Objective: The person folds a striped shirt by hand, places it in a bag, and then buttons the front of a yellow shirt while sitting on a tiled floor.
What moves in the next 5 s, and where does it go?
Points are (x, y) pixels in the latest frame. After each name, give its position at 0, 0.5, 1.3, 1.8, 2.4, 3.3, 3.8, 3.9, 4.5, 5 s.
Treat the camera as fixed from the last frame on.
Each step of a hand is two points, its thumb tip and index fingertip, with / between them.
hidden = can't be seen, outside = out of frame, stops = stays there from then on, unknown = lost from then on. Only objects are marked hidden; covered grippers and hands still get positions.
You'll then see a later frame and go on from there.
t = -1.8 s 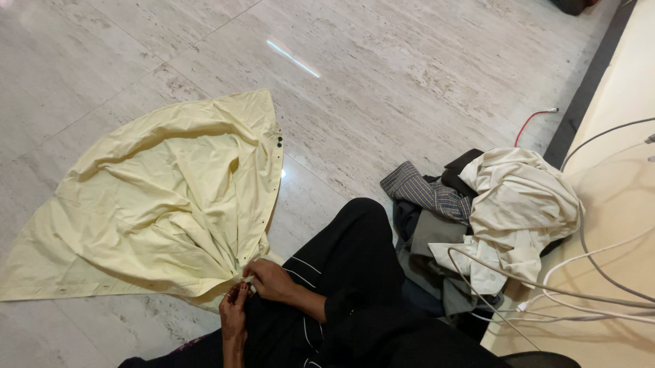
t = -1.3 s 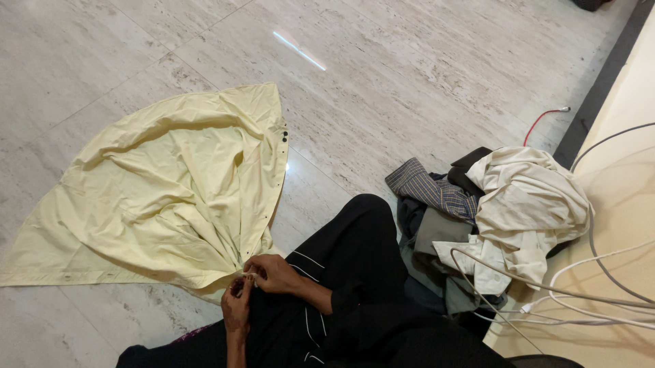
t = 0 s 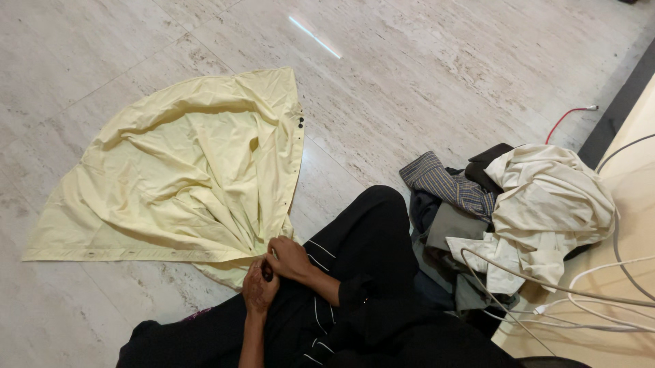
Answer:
pale yellow button-up shirt: (189, 176) (189, 179) (192, 178) (194, 174) (198, 208) (183, 183) (175, 183) (175, 185) (191, 189) (191, 190)
left hand: (275, 268)/(269, 262) (262, 256)/(260, 267) (252, 258)/(249, 265) (254, 255)/(249, 265) (238, 262)/(244, 266) (243, 260)/(237, 262) (245, 262)/(242, 267) (247, 263)/(244, 268) (260, 260)/(254, 265) (255, 263)/(249, 265)
right hand: (267, 255)/(273, 251) (267, 258)/(274, 242) (270, 257)/(275, 241) (278, 252)/(278, 244) (282, 245)/(284, 238) (265, 235)/(273, 232) (259, 248)/(262, 241) (261, 255)/(259, 246) (262, 260)/(260, 255) (256, 264)/(253, 260)

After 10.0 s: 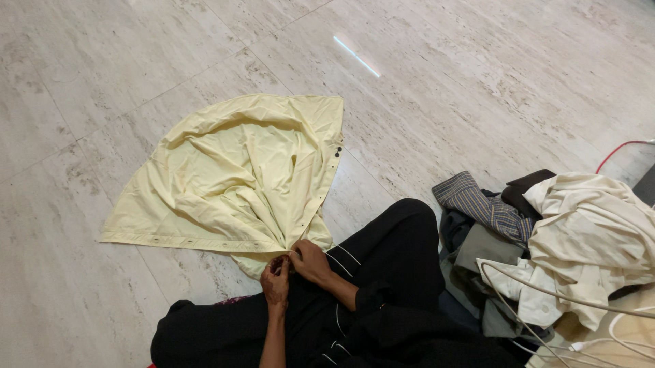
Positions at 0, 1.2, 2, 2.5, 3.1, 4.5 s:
pale yellow button-up shirt: (242, 178) (240, 179) (235, 181) (241, 185) (235, 183) (243, 194)
left hand: (286, 258)/(285, 256) (286, 260)/(282, 257) (267, 259)/(263, 256) (270, 258)/(262, 256) (259, 262)/(260, 262) (282, 260)/(276, 265)
right hand: (291, 254)/(295, 252) (288, 258)/(292, 255) (289, 248)/(301, 253) (296, 244)/(301, 237) (301, 232)/(304, 229) (301, 236)/(302, 232)

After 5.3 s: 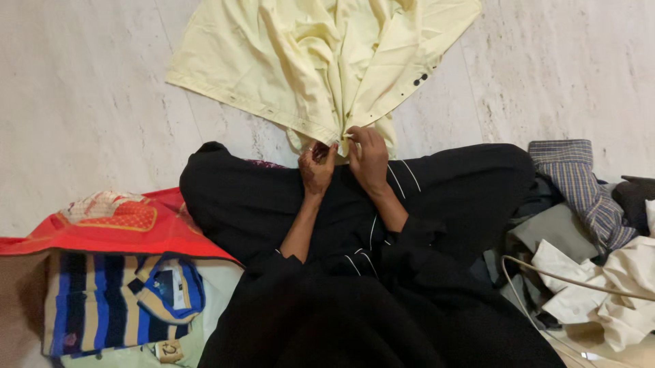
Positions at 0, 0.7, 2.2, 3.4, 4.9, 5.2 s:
pale yellow button-up shirt: (322, 56) (319, 60) (301, 44) (307, 49) (315, 62) (315, 64)
left hand: (335, 145)/(329, 147) (337, 146)/(328, 145) (328, 151)/(318, 148) (330, 152)/(328, 148) (315, 146)/(313, 141) (315, 147)/(312, 142)
right hand: (349, 141)/(350, 133) (344, 145)/(349, 138) (336, 153)/(335, 139) (338, 150)/(345, 143) (356, 136)/(353, 146) (358, 134)/(361, 135)

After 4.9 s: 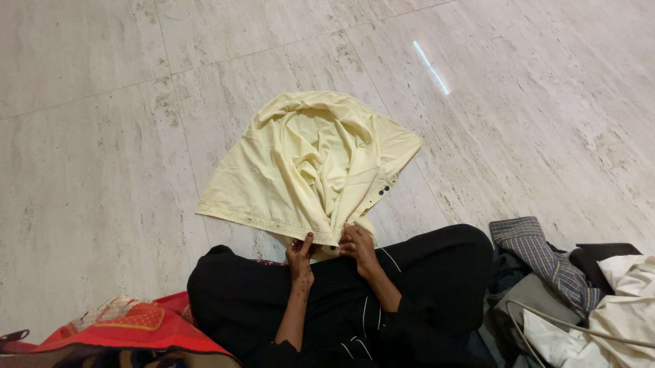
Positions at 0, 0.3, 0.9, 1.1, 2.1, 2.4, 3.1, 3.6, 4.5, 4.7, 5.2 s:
pale yellow button-up shirt: (309, 169) (310, 170) (308, 173) (309, 175) (305, 153) (316, 159) (312, 168) (315, 171) stops
left hand: (311, 234)/(309, 230) (310, 235)/(308, 231) (301, 237)/(299, 236) (298, 238)/(294, 237) (299, 228)/(296, 226) (317, 232)/(312, 231) (329, 237)/(323, 238) (330, 237)/(321, 241) (327, 239)/(323, 237) stops
right hand: (345, 225)/(344, 233) (348, 223)/(350, 224) (359, 220)/(364, 224) (362, 222)/(367, 225) (364, 209)/(367, 207) (341, 224)/(342, 218) (333, 238)/(334, 231) stops

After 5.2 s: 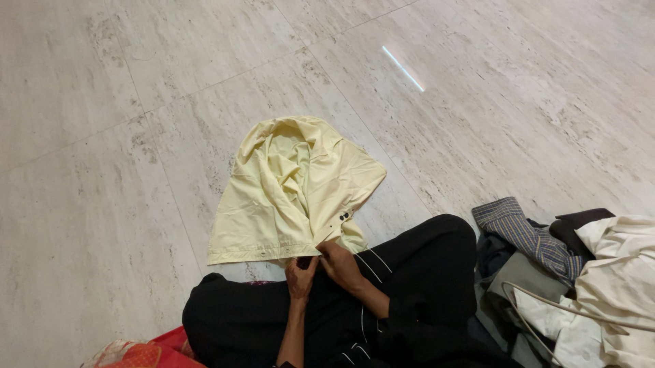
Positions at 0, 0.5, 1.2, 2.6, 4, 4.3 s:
left hand: (317, 255)/(310, 254) (316, 255)/(308, 254) (316, 259)/(318, 255) (274, 254)/(273, 256) (314, 254)/(309, 260) (320, 256)/(313, 261)
right hand: (321, 257)/(319, 246) (325, 252)/(322, 246) (319, 250)/(322, 251) (345, 226)/(344, 225) (316, 250)/(317, 244) (320, 253)/(324, 249)

